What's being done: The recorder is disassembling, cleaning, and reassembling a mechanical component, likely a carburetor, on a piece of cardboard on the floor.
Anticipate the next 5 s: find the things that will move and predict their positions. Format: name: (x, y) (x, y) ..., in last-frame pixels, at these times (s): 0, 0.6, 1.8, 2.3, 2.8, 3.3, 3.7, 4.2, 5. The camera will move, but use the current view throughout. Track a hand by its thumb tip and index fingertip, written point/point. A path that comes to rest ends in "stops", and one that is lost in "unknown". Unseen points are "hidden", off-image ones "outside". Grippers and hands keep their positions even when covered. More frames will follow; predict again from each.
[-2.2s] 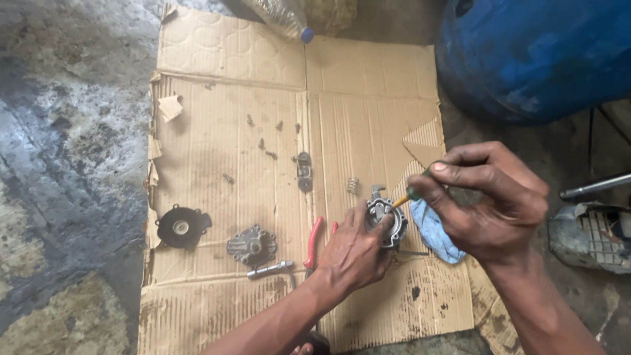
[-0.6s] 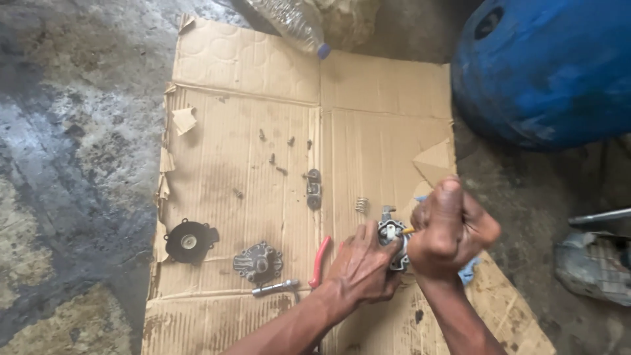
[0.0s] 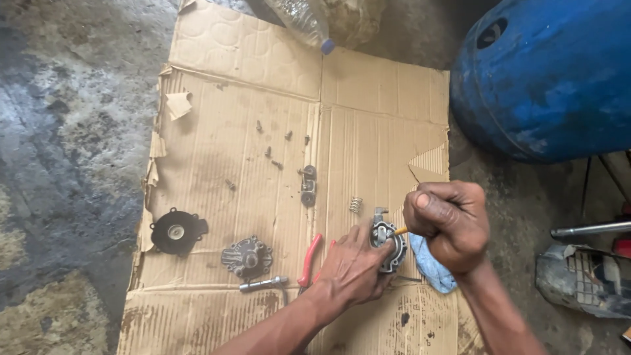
screwdriver with green handle and yellow shaft: (405, 230) hidden (524, 322) (497, 312) (475, 295) (447, 272) (438, 267) (439, 252) (451, 266)
round grey metal carburetor body: (385, 245) (384, 241) (379, 279) stops
left hand: (390, 278)/(391, 250) (385, 279)/(388, 246) (370, 309)/(367, 257) (372, 312)/(372, 263) (372, 314)/(373, 263) (370, 310)/(372, 263) (371, 304)/(372, 261) (370, 305)/(373, 260) (369, 308)/(371, 265)
right hand: (426, 198)/(432, 231) (418, 188)/(414, 222) outside/(610, 333) (604, 315)/(571, 334) (540, 325)/(518, 334) (478, 290)/(481, 303) (463, 270)/(471, 287) (420, 244)/(430, 257) (452, 265)/(471, 252)

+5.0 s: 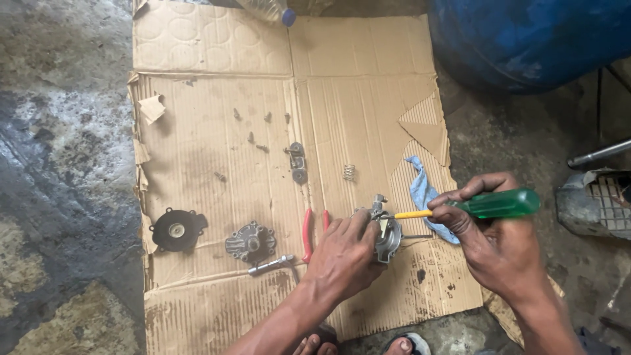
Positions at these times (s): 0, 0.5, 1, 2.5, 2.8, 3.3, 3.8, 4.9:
screwdriver with green handle and yellow shaft: (444, 211) (437, 218) (430, 218) (463, 219) (454, 216) (443, 205) (438, 184) (439, 161)
right hand: (444, 210)/(462, 193) (434, 223)/(451, 206) (423, 225)/(443, 211) (471, 211)/(489, 198) (459, 207)/(496, 184) (435, 203)/(514, 164) (488, 156)/(504, 125) (475, 105)/(499, 111)

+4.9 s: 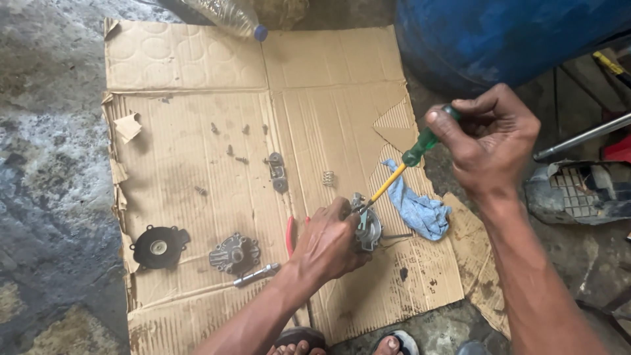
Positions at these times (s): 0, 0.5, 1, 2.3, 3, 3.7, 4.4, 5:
screwdriver with green handle and yellow shaft: (408, 161) (409, 169) (416, 173) (407, 175) (410, 174) (413, 178) stops
right hand: (435, 108)/(457, 112) (436, 131)/(463, 120) (444, 141)/(474, 133) (426, 143)/(458, 138) (432, 134)/(461, 137) (441, 144)/(468, 146) (442, 143)/(464, 142) (439, 155)/(466, 141)

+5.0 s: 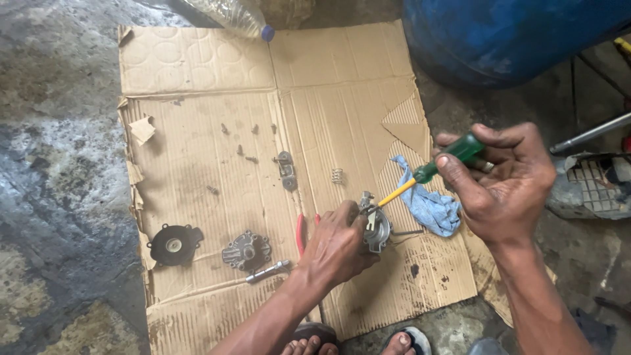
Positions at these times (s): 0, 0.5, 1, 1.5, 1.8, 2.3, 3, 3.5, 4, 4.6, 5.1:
screwdriver with green handle and yellow shaft: (419, 177) (419, 178) (410, 181) (417, 187) (414, 200) (412, 205) (412, 185) (453, 211) (400, 163) (390, 147) (385, 151)
round grey metal carburetor body: (373, 227) (373, 227) (372, 228) (373, 229) (373, 229) (374, 230) (374, 229) (369, 231) (378, 221) (377, 213) (375, 215)
left hand: (373, 264)/(362, 224) (376, 263)/(364, 214) (374, 264)/(365, 207) (377, 265)/(365, 205) (376, 264)/(366, 207) (377, 263)/(366, 210) (374, 264)/(367, 209) (359, 251)/(374, 203) (386, 253)/(364, 197) (381, 246)/(363, 198) (379, 248)/(365, 196)
right hand: (447, 153)/(475, 138) (448, 158)/(474, 139) (435, 157)/(458, 144) (449, 168)/(473, 154) (450, 189)/(474, 183) (453, 192)/(472, 187) (434, 170)/(467, 160) (463, 220)/(471, 199) (403, 158)/(406, 156) (391, 143)/(393, 144) (380, 144)/(392, 136)

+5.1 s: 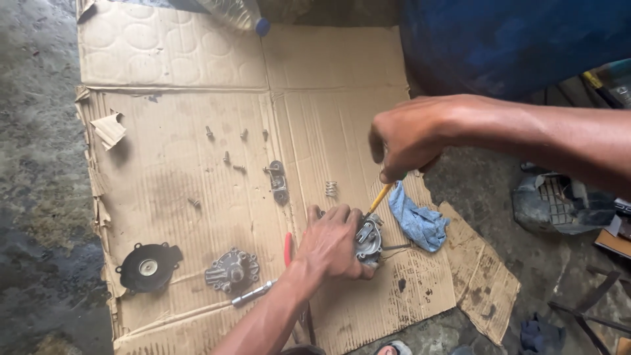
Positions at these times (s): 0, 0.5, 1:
screwdriver with green handle and yellow shaft: (390, 183) (391, 186) (410, 176)
left hand: (369, 275)/(355, 218) (373, 274)/(359, 214) (368, 272)/(366, 208)
right hand: (387, 176)/(397, 167) (408, 125)/(415, 145) (456, 118)/(443, 132)

